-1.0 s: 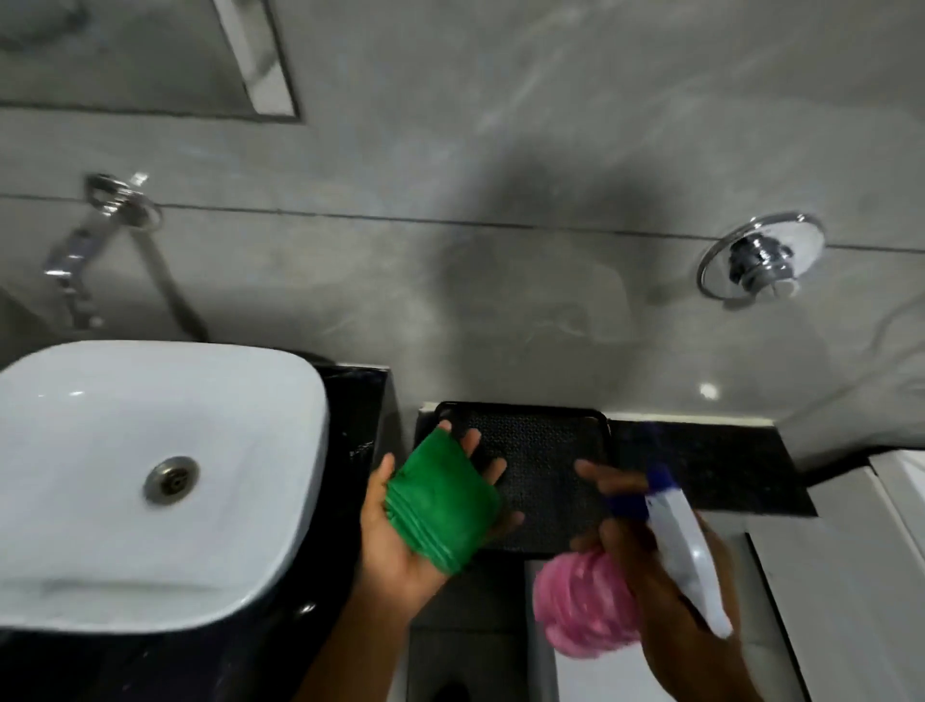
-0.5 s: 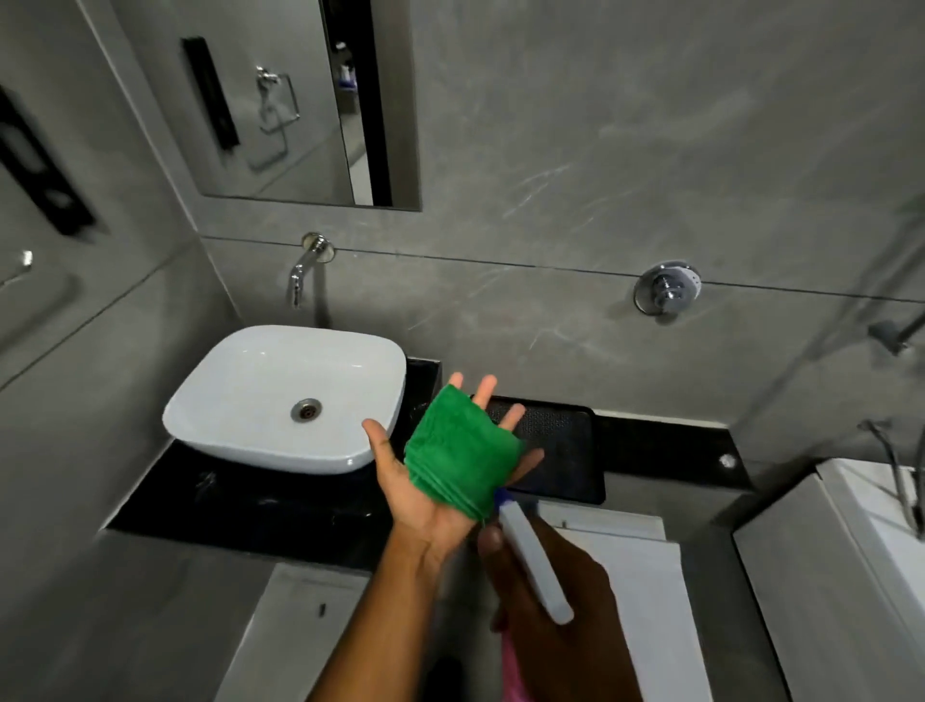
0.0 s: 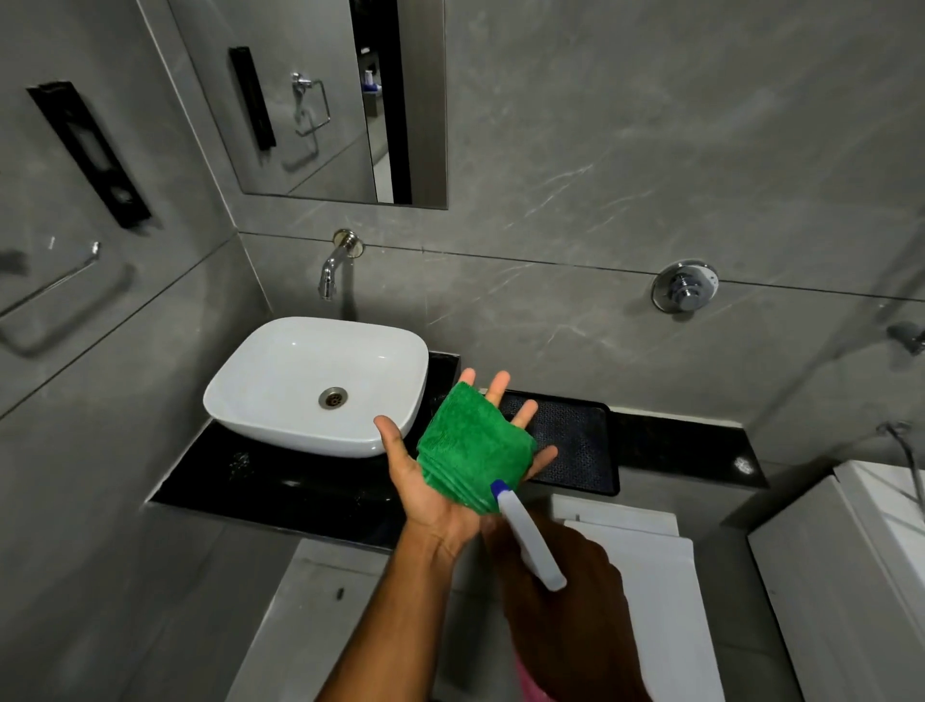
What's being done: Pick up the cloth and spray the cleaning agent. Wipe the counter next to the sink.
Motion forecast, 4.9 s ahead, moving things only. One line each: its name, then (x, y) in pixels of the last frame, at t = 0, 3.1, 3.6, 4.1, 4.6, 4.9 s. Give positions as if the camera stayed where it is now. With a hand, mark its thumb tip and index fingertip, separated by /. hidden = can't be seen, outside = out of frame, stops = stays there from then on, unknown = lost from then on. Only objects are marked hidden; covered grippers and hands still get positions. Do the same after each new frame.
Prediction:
green folded cloth: (474, 447) hidden (287, 473) (299, 486) (234, 464) (223, 464)
pink spray bottle: (532, 601) (591, 428) stops

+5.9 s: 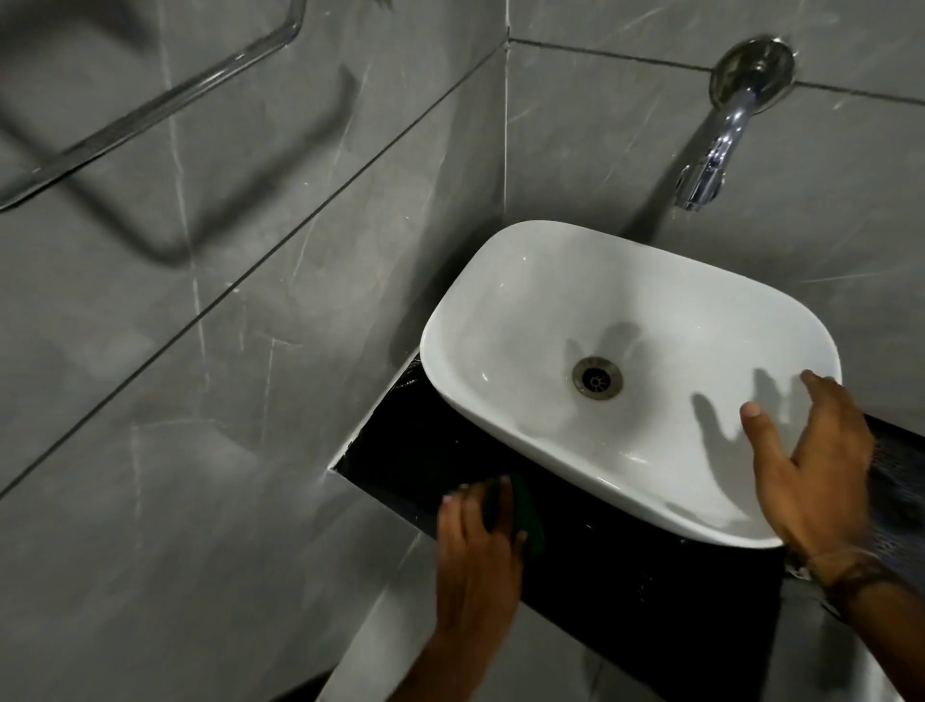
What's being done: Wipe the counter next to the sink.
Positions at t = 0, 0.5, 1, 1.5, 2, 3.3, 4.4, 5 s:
green folded cloth: (509, 515) (451, 477) (397, 441) (586, 532) (552, 540) (422, 427) (453, 494) (777, 647)
left hand: (521, 541)/(502, 485) (432, 395)/(440, 361) (394, 454)/(396, 420) (616, 558)/(605, 513) (549, 555)/(551, 505) (420, 438)/(413, 409) (460, 518)/(457, 479) (784, 676)/(778, 634)
right hand: (752, 408)/(805, 377) (743, 408)/(797, 377) (743, 411)/(799, 379) (747, 406)/(807, 378) (755, 404)/(815, 377) (760, 405)/(817, 377) (762, 405)/(824, 377) (909, 579)/outside

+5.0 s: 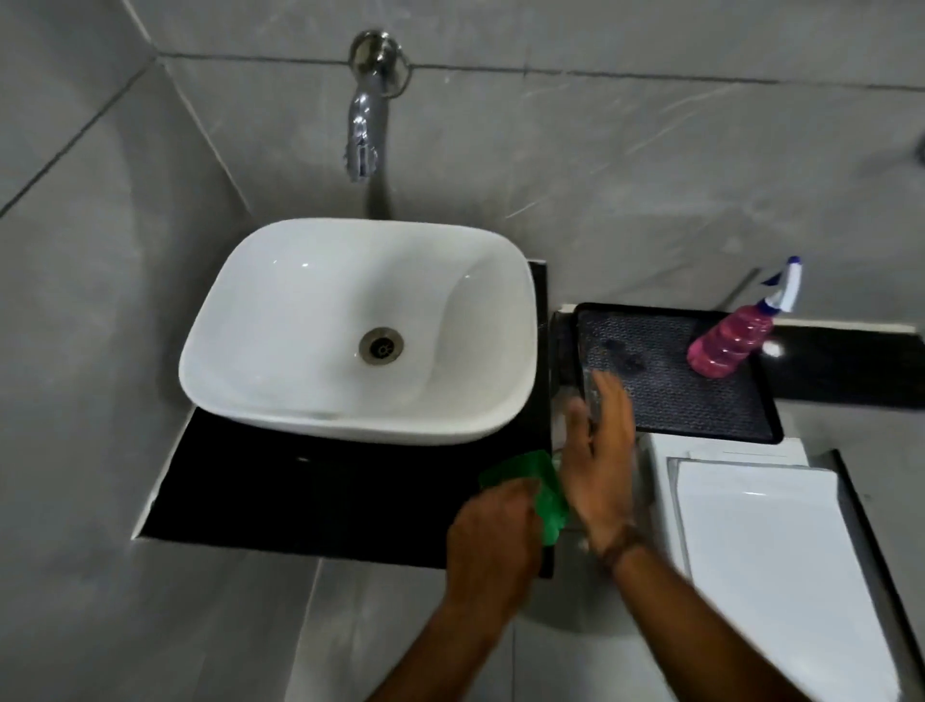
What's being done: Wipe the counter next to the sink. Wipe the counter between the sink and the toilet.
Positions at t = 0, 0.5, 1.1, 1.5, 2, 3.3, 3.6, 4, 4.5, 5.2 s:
green folded cloth: (530, 492) hidden hidden hidden hidden (524, 442) (518, 396) (491, 436) (452, 492) (450, 489)
left hand: (532, 509)/(535, 483) (526, 360)/(518, 332) (541, 351)/(515, 345) (542, 351)/(522, 337) (544, 349)/(518, 349) (530, 365)/(525, 341) stops

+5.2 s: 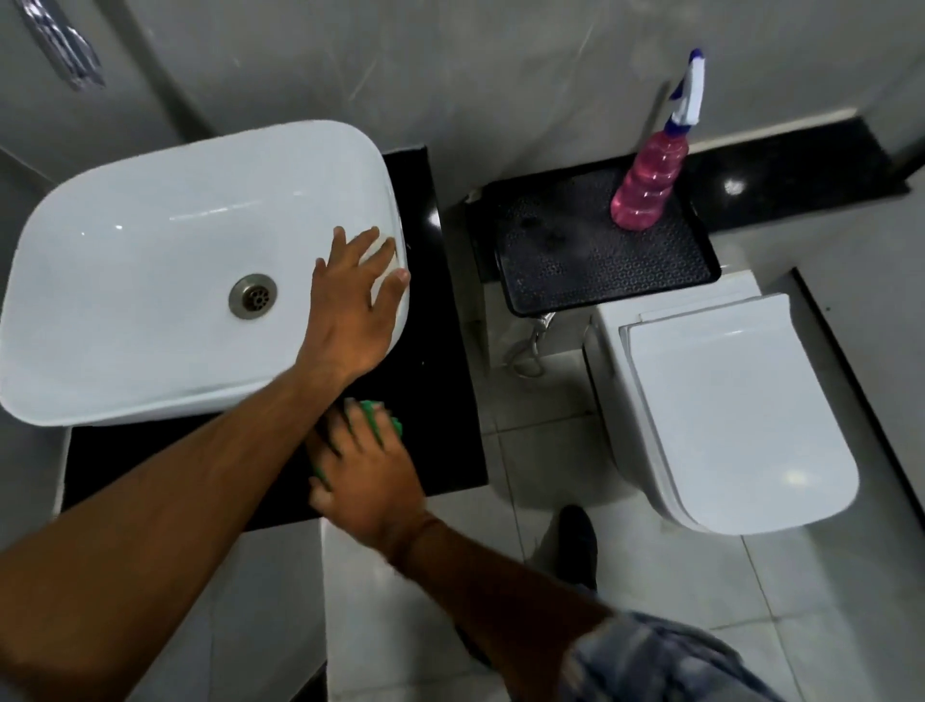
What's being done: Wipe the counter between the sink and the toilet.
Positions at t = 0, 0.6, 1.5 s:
green folded cloth: (367, 427) (441, 330) (547, 215)
left hand: (396, 268)/(388, 242) (405, 246)/(388, 202) (415, 243)/(392, 219)
right hand: (323, 486)/(322, 429) (428, 356)/(430, 317) (515, 242)/(525, 209)

